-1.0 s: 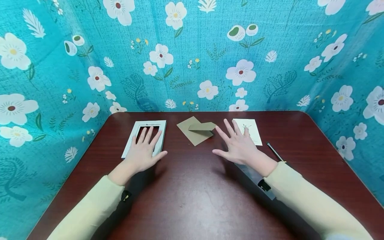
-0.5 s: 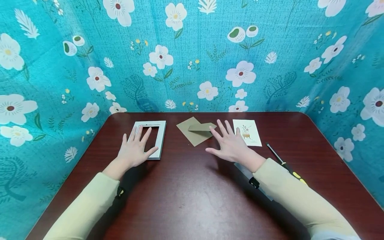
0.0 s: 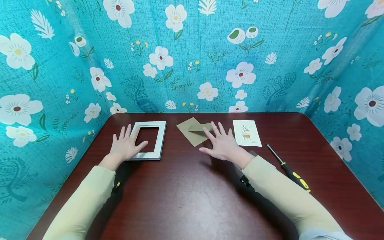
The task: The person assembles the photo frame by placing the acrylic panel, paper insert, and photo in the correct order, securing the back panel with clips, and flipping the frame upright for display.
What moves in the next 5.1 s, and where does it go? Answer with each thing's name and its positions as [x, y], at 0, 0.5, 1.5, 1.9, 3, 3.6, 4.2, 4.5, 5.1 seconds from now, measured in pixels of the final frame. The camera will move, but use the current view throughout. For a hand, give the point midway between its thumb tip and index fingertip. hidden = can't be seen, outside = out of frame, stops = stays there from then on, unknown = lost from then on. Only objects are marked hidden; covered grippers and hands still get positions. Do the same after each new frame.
white rectangular photo frame: [146, 139] [146, 139] [146, 139] [146, 141] [146, 140] [150, 140] [153, 138] [157, 139] [168, 139]
left hand: [145, 134] [136, 135] [134, 142] [135, 144] [136, 145] [140, 146] [142, 142] [146, 141] [155, 143]

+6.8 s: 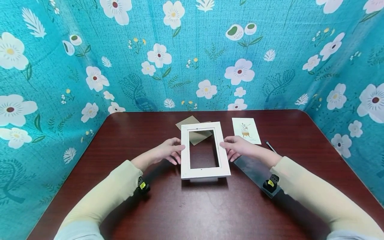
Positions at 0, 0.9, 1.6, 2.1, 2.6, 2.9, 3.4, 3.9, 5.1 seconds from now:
white rectangular photo frame: [203, 149] [207, 169] stops
left hand: [188, 146] [191, 161] stops
right hand: [224, 146] [225, 161] [229, 163] [229, 164] [229, 164] [232, 163] [248, 157] [263, 158] [258, 160]

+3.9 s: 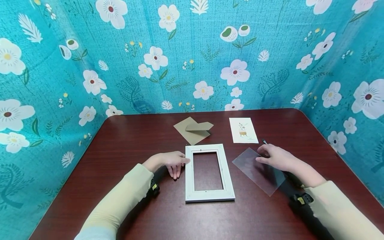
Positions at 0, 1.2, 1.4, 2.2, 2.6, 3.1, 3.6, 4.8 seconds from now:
clear acrylic panel: [259, 171] [259, 171] [259, 171] [259, 170] [259, 170] [259, 170] [259, 170] [258, 162]
right hand: [261, 157] [256, 159] [254, 159] [251, 158] [252, 159] [251, 158] [253, 158] [260, 140]

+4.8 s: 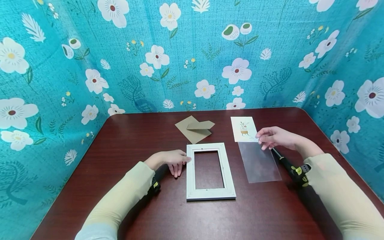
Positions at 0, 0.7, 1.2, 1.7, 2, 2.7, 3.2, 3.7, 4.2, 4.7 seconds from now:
clear acrylic panel: [259, 161] [238, 151] [225, 155] [212, 160] [210, 162] [209, 167] stops
right hand: [262, 139] [247, 133] [234, 138] [222, 142] [219, 144] [216, 150] stops

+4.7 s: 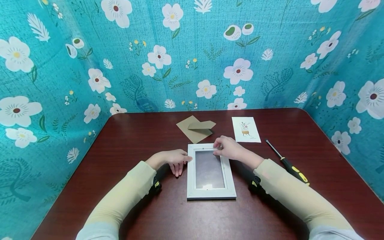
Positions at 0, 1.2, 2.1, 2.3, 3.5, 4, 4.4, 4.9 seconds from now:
right hand: [217, 151] [217, 153] [218, 149] [221, 145] [257, 128] [262, 134] stops

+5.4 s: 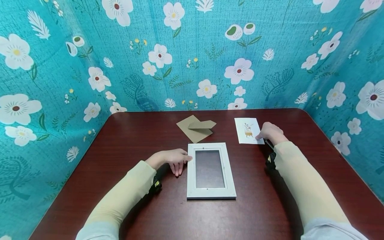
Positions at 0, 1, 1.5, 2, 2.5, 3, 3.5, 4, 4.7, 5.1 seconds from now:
white card with plant illustration: [249, 131] [247, 132] [245, 132] [244, 131] [247, 133] [246, 132] [243, 131] [239, 132] [232, 138] [228, 142]
right hand: [263, 137] [259, 136] [258, 137] [257, 134] [260, 131] [256, 126] [254, 127] [251, 128] [243, 134] [239, 139]

